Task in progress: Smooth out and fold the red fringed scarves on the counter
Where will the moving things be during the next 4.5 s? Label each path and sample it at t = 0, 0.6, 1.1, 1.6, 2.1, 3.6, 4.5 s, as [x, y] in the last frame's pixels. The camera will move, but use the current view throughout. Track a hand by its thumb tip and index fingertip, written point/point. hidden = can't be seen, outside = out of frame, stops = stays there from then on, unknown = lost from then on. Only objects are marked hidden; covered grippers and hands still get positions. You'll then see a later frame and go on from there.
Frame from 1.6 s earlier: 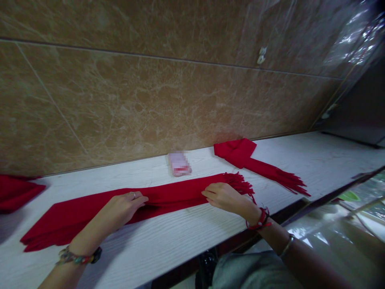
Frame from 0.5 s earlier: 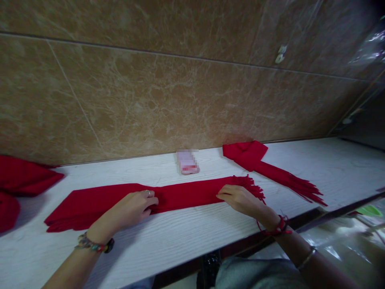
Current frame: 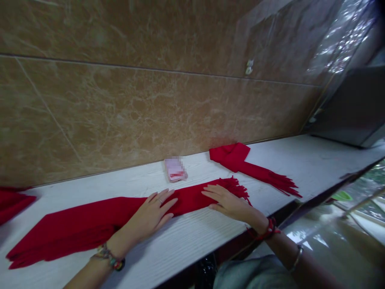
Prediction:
red fringed scarf: [140, 209] [151, 206] [161, 202] [162, 200] [164, 201] stops
left hand: [172, 213]/[178, 201] [189, 204]/[193, 197] [203, 202]/[209, 192] stops
right hand: [209, 206]/[202, 195] [231, 183]/[226, 180] [247, 181]/[241, 184] [231, 179]/[229, 182] [230, 185]/[225, 188] [239, 195]/[233, 199] [230, 185]/[226, 172]

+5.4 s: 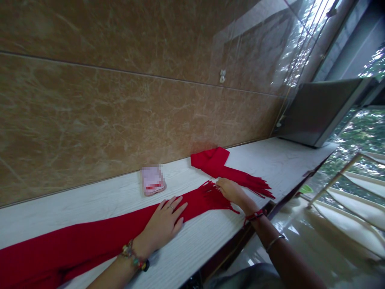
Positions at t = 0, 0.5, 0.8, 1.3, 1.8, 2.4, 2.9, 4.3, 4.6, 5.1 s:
red fringed scarf: [129, 226] [131, 226] [129, 227] [116, 235] [100, 241] [105, 239] [107, 237] [128, 235] [122, 239] [123, 231]
right hand: [220, 187]/[215, 191] [212, 192]/[206, 184] [200, 204]/[192, 192] [190, 207]/[185, 193] [191, 214]/[183, 202] [208, 210]/[195, 207] [206, 214]/[193, 207] [161, 228]/[157, 212] [154, 238]/[145, 223] [98, 266]/[98, 252]

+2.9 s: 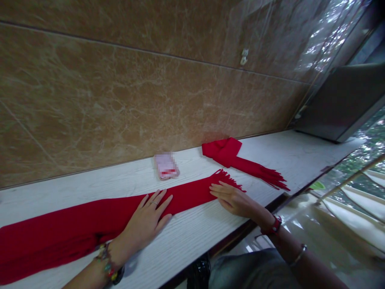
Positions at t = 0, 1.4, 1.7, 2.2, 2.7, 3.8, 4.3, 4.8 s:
red fringed scarf: [129, 211] [146, 212] [143, 214] [143, 207] [138, 210] [131, 219] [134, 217] [133, 217]
right hand: [219, 199]/[207, 192] [177, 208]/[172, 194] [171, 215]/[162, 202] [124, 234]/[123, 223] [138, 223]/[129, 217] [149, 227]/[135, 226] [142, 237]/[138, 213] [137, 237]/[138, 207]

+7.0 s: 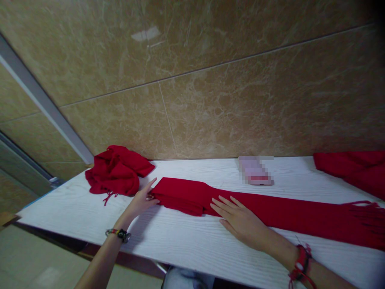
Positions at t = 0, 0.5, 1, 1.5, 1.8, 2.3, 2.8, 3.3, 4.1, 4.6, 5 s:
red fringed scarf: [235, 199] [233, 200] [213, 201] [221, 202] [222, 200] [236, 197] [258, 193] [248, 194] [249, 198] [244, 198] [245, 197]
left hand: [160, 199]/[157, 179] [135, 199]/[141, 184] [110, 205]/[121, 187] [195, 215]/[205, 199] [197, 204]/[215, 195] [213, 205]/[229, 198] [245, 205]/[264, 199] [285, 222]/[289, 208] [295, 223]/[301, 210] [300, 226]/[302, 210] [285, 218]/[286, 198]
right hand: [221, 221]/[210, 206] [222, 221]/[211, 207] [229, 217]/[215, 208] [312, 224]/[279, 208] [359, 223]/[316, 206] outside/[369, 207] outside outside outside/[366, 221] outside outside/[375, 205]

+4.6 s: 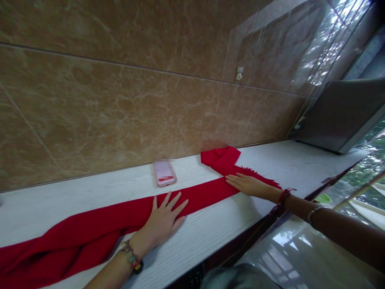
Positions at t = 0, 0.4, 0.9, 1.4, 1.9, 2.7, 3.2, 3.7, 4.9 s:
left hand: [185, 217]/[188, 202] [175, 216]/[178, 197] [152, 228]/[156, 208] [144, 227]/[152, 218] [138, 227]/[148, 223] [150, 234]/[155, 209] [146, 233]/[153, 212] [178, 205]/[178, 191] [117, 236]/[123, 209]
right hand: [238, 185]/[226, 183] [232, 190]/[217, 183] [176, 216]/[168, 203] [183, 214]/[173, 212] [182, 217]/[174, 213] [168, 235]/[163, 211] [190, 215]/[187, 198] [189, 202]/[186, 187] [158, 234]/[151, 212]

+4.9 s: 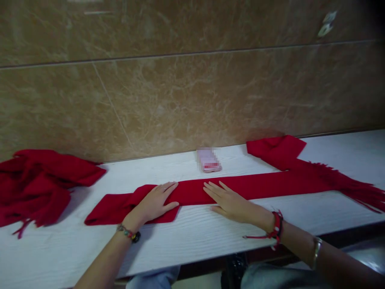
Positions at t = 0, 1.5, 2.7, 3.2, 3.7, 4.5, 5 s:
red fringed scarf: [199, 192] [198, 191] [191, 195] [193, 194] [186, 194] [188, 199] [186, 199]
left hand: [178, 203]/[178, 184] [93, 217]/[115, 201] [60, 230]/[76, 207] [49, 226]/[53, 209] unknown
right hand: [209, 209]/[201, 190] [169, 208]/[162, 193] [147, 224]/[137, 208] [135, 220]/[128, 208] [189, 207]/[178, 198] [189, 217]/[176, 198] [169, 218]/[162, 211]

